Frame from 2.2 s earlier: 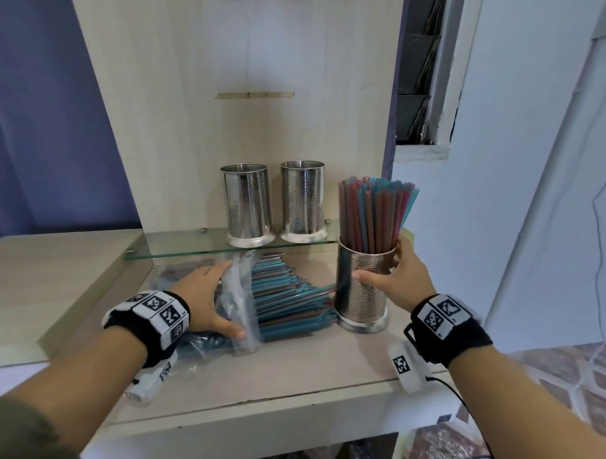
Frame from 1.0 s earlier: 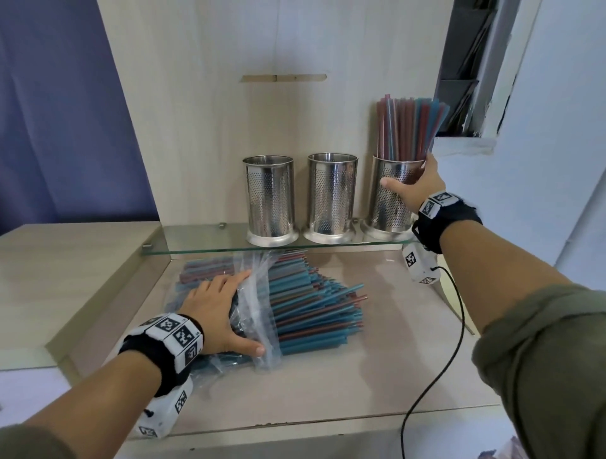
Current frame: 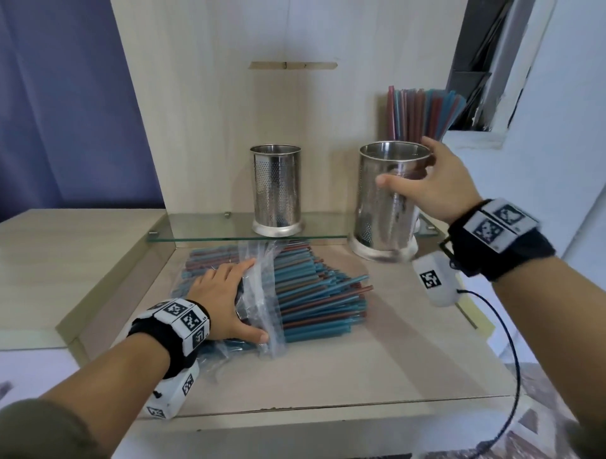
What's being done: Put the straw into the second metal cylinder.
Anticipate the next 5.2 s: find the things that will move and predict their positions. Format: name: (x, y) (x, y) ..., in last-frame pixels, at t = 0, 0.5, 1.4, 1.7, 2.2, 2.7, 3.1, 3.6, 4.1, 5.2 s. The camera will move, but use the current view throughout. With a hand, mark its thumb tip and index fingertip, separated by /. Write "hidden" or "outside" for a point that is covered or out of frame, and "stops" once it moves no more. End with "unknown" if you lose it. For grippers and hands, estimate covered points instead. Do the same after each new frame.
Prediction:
perforated metal cylinder: (388, 201) (417, 287) (418, 286) (419, 287) (427, 288) (469, 281) stops
bunch of blue and red straws: hidden hidden (331, 273) (332, 253) (332, 173) (360, 223) (372, 262) (407, 276) (414, 280) (391, 276)
left hand: (268, 338)/(254, 258) (271, 329)/(246, 241) (329, 281)/(322, 262) (343, 263)/(335, 249) (357, 162)/(343, 154) (393, 199)/(398, 205) (399, 192)/(410, 131) (319, 323)/(313, 273) (320, 303)/(312, 287) (377, 200)/(386, 202)
right hand: (375, 176)/(421, 139) (411, 275)/(444, 232) (417, 279)/(439, 230) (412, 278)/(439, 231) (417, 280)/(439, 223) (334, 261)/(341, 259) (338, 272)/(341, 264) (379, 266)/(377, 278) (388, 272)/(384, 281) (366, 270)/(360, 253)

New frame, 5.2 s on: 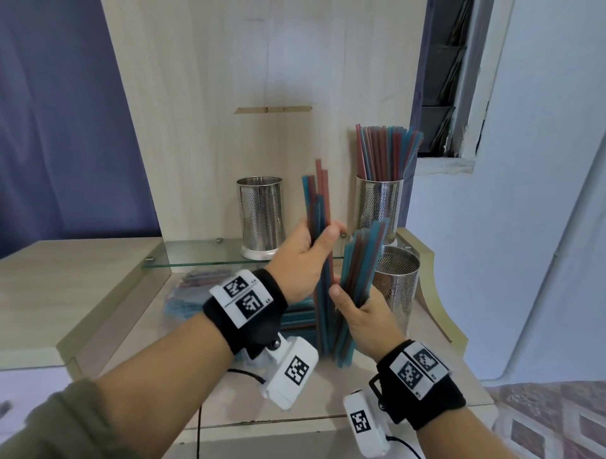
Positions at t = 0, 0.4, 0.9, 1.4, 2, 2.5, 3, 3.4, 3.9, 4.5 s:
perforated metal cylinder: (394, 289) (394, 289) (394, 289) (394, 289) (398, 300) (397, 303) (397, 312) (394, 312) (394, 316) (385, 311)
bunch of blue and red straws: (356, 292) (347, 286) (360, 287) (527, 128) (418, 217) (429, 194) (408, 252) (403, 255) stops
left hand: (336, 224)/(343, 225) (345, 231)/(338, 203) (367, 202)/(385, 186) (388, 279)/(367, 229) (399, 295)/(376, 245) (399, 301)/(380, 246) (399, 304)/(377, 248) (397, 303)/(375, 255) (380, 303)/(353, 242) (306, 349)/(296, 303)
right hand: (332, 286)/(328, 271) (325, 300)/(327, 287) (325, 305)/(331, 299) (453, 148)/(464, 140) (379, 229)/(379, 229) (387, 196)/(390, 198) (376, 253)/(373, 244) (395, 257)/(397, 230) (393, 301)/(401, 253) (387, 302)/(407, 258)

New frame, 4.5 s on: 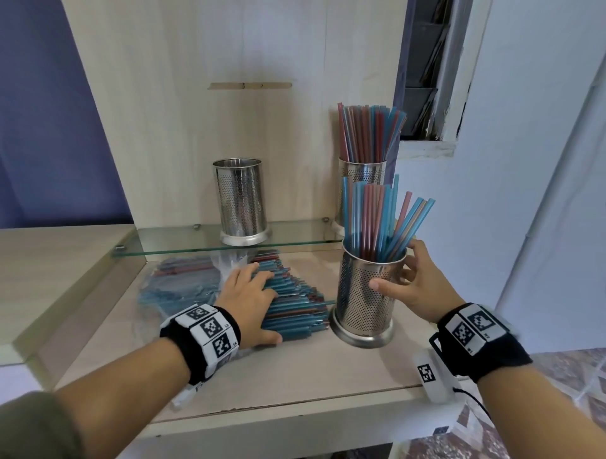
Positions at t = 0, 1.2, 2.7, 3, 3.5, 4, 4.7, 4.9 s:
perforated metal cylinder: (367, 293) (370, 291) (384, 283) stops
bunch of blue and red straws: hidden (310, 221) (359, 262) (363, 269) (363, 274) (362, 276) (343, 266) (347, 271)
left hand: (288, 334)/(278, 288) (328, 222)/(319, 216) (282, 334)/(275, 293) (276, 328)/(266, 310) (306, 285)/(302, 273) (299, 206)/(300, 214) (342, 217)/(357, 215) (347, 157)/(326, 104)
right hand: (369, 285)/(389, 240) (371, 281)/(394, 243) (335, 278)/(338, 287) (339, 286)/(342, 296) (340, 293)/(342, 302) (338, 292)/(339, 301) (313, 296)/(314, 298) (320, 301)/(317, 292)

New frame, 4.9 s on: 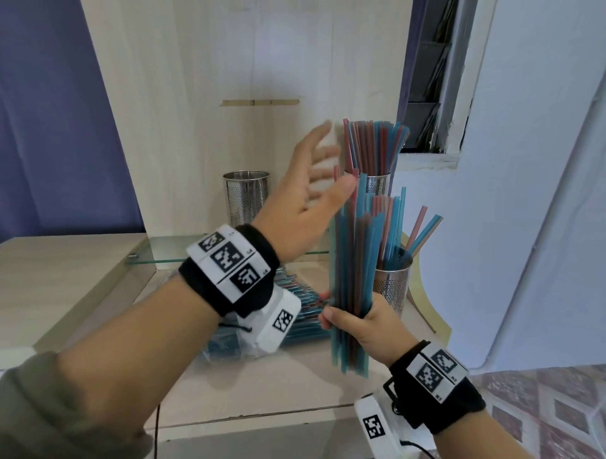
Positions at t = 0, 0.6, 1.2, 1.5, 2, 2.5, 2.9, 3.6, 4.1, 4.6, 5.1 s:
bunch of blue and red straws: (352, 281) (356, 295) (370, 296) (369, 299) (360, 301) (355, 299) (353, 292) (423, 249) (439, 169) (385, 210) (382, 242)
left hand: (352, 174)/(332, 124) (381, 235)/(388, 193) (298, 340)/(297, 302) (281, 326)/(279, 309) (318, 257)/(314, 262) (325, 248)/(339, 246) (346, 250)/(352, 231) (353, 212)/(343, 194) (401, 282)/(362, 218) (396, 281)/(357, 218) (396, 285)/(360, 219)
right hand: (326, 309)/(323, 301) (325, 317)/(324, 312) (340, 308)/(341, 305) (339, 310)/(341, 309) (330, 310)/(332, 304) (331, 303)/(325, 292) (325, 314)/(326, 298) (388, 276)/(384, 260) (393, 181)/(395, 177) (359, 223)/(373, 202) (384, 187)/(416, 146)

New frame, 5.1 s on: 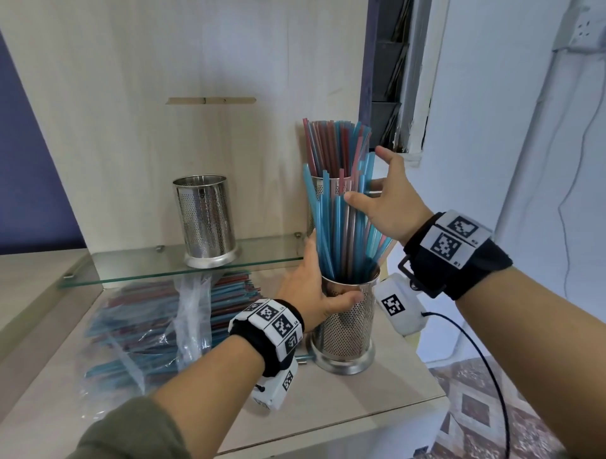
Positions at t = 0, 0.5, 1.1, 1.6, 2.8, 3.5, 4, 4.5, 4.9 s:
bunch of blue and red straws: (346, 248) (346, 248) (345, 254) (347, 257) (343, 264) stops
bunch of blue and red straws: hidden hidden hidden hidden hidden hidden hidden (259, 292) (275, 241)
left hand: (362, 294)/(323, 225) (362, 298)/(324, 228) (360, 298)/(325, 233) (361, 299)/(320, 234) (299, 333)/(279, 263) (257, 362)/(248, 308) (252, 344)/(246, 320) (273, 296)/(261, 291) (295, 240)/(285, 238)
right hand: (345, 191)/(377, 147) (340, 179)/(360, 127) (316, 201)/(298, 162) (341, 208)/(339, 188) (329, 309)/(350, 256) (335, 298)/(358, 251) stops

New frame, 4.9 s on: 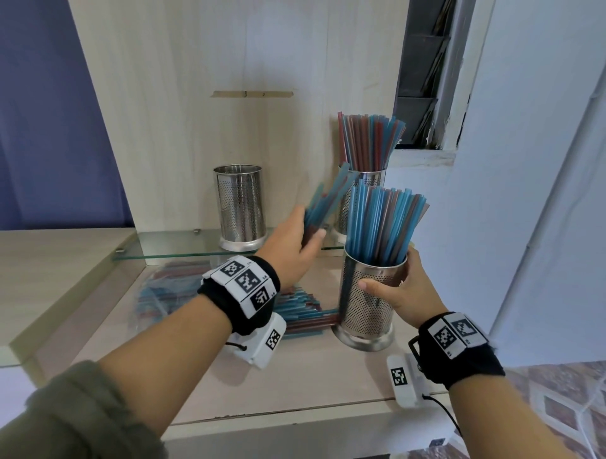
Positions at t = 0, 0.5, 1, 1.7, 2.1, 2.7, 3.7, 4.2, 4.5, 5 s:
bunch of blue and red straws: (308, 227) (238, 216) (304, 258) (361, 275) (364, 275) (351, 277) (333, 269) (341, 282) (353, 287) (476, 157)
left hand: (326, 227)/(316, 225) (254, 181)/(258, 188) (328, 227)/(324, 220) (273, 341)/(266, 304) (282, 311)/(276, 295) (287, 211)/(280, 222) (322, 176)/(299, 128) (371, 233)/(373, 181) (382, 248)/(394, 190) (368, 277)/(340, 219)
right hand: (360, 286)/(385, 241) (363, 274)/(428, 221) (281, 287)/(287, 283) (334, 279)/(339, 292) (337, 284)/(341, 296) (323, 289)/(328, 294) (302, 305)/(308, 298) (308, 303)/(315, 305) (323, 302)/(328, 301) (424, 164)/(431, 161)

